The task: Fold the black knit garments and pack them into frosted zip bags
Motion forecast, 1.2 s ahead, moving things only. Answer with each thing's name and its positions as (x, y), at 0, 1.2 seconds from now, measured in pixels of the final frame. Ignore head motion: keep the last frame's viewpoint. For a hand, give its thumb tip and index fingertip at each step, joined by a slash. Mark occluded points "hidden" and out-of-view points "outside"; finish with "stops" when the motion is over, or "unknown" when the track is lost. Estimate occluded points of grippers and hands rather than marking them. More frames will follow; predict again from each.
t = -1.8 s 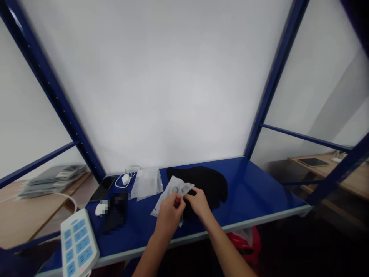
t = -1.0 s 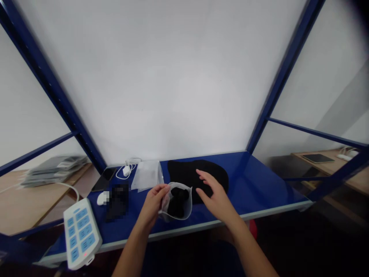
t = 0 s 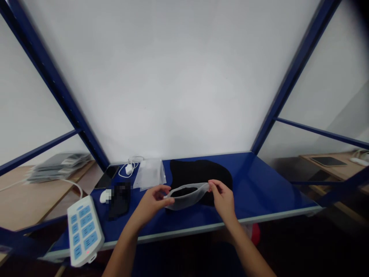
frosted zip bag with black garment: (186, 197) (181, 203)
right hand: (211, 182)/(208, 182) (178, 190)/(174, 194)

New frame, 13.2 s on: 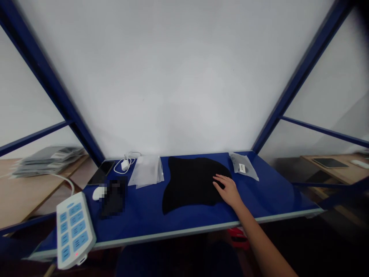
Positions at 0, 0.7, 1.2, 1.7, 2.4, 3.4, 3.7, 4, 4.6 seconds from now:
black knit garment: (195, 182) (195, 183) (197, 183) (197, 183) (196, 181) (195, 192) (190, 194) (182, 191) (196, 182)
right hand: (215, 182)/(213, 178) (208, 163)/(206, 161) (204, 162)/(204, 160) (206, 160)/(205, 157) unknown

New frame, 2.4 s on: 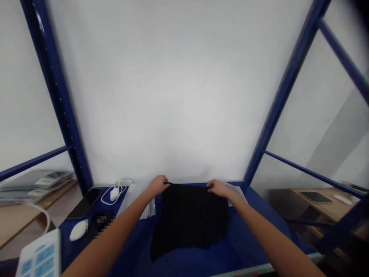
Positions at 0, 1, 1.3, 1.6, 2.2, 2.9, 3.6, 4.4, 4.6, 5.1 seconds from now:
black knit garment: (190, 216) (189, 230) (184, 232) (176, 228) (190, 217) (193, 224) (185, 219) (179, 196) (175, 196) (185, 197)
left hand: (169, 186)/(169, 184) (161, 240)/(153, 224) (160, 247)/(147, 225) (147, 237)/(140, 223) (225, 261)/(229, 244) (179, 221)/(172, 205) (187, 234)/(187, 226) (177, 200)/(176, 188) (172, 193)/(170, 185) (164, 191)/(162, 191)

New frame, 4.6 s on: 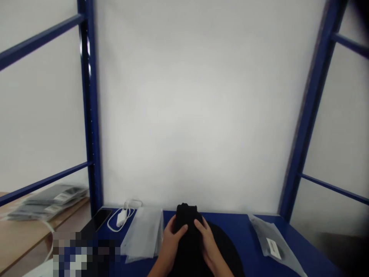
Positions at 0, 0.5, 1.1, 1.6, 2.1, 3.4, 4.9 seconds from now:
black knit garment: (189, 226) (200, 229) (195, 249) (194, 228) (183, 248) (184, 256) (186, 260)
frosted zip bag: (144, 233) (144, 233) (151, 223) (172, 224) (181, 220) (175, 227) (170, 241)
left hand: (185, 221)/(183, 211) (175, 218)/(173, 217) (161, 220)/(161, 222) (183, 224)/(184, 228) (180, 224)/(179, 231) (169, 218)/(172, 216) (181, 240)/(183, 249)
right hand: (196, 216)/(197, 207) (202, 218)/(203, 209) (193, 240)/(189, 225) (198, 236)/(197, 215) (197, 256)/(181, 244) (200, 259)/(181, 247) (197, 269)/(181, 245)

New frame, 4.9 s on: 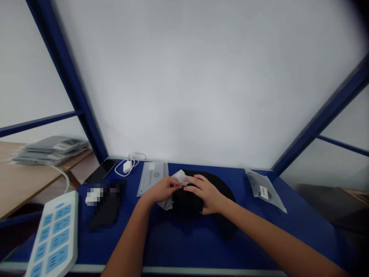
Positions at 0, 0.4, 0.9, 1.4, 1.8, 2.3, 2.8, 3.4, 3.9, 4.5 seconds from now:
black knit garment: (187, 200) (193, 180) (198, 173) (190, 177) (186, 191) (183, 195) (186, 195) (194, 198) (200, 198) (204, 200)
frosted zip bag: (174, 187) (176, 177) (184, 179) (188, 186) (185, 195) (182, 197) (183, 200) (194, 199) (200, 195) (198, 196)
left hand: (183, 186)/(186, 193) (177, 174)/(178, 172) (180, 171)/(180, 174) (180, 173)/(179, 172) (176, 177)/(175, 177) (173, 180)/(175, 174) (191, 189)/(197, 186) (197, 189)/(196, 186) (188, 191)/(186, 192) (216, 189)/(217, 186)
right hand: (197, 206)/(183, 190) (197, 187)/(192, 173) (204, 181)/(197, 171) (194, 184)/(188, 172) (186, 190)/(183, 184) (196, 194)/(190, 181) (205, 187)/(197, 174) (208, 183)/(203, 170) (223, 184)/(222, 170) (217, 187)/(219, 180)

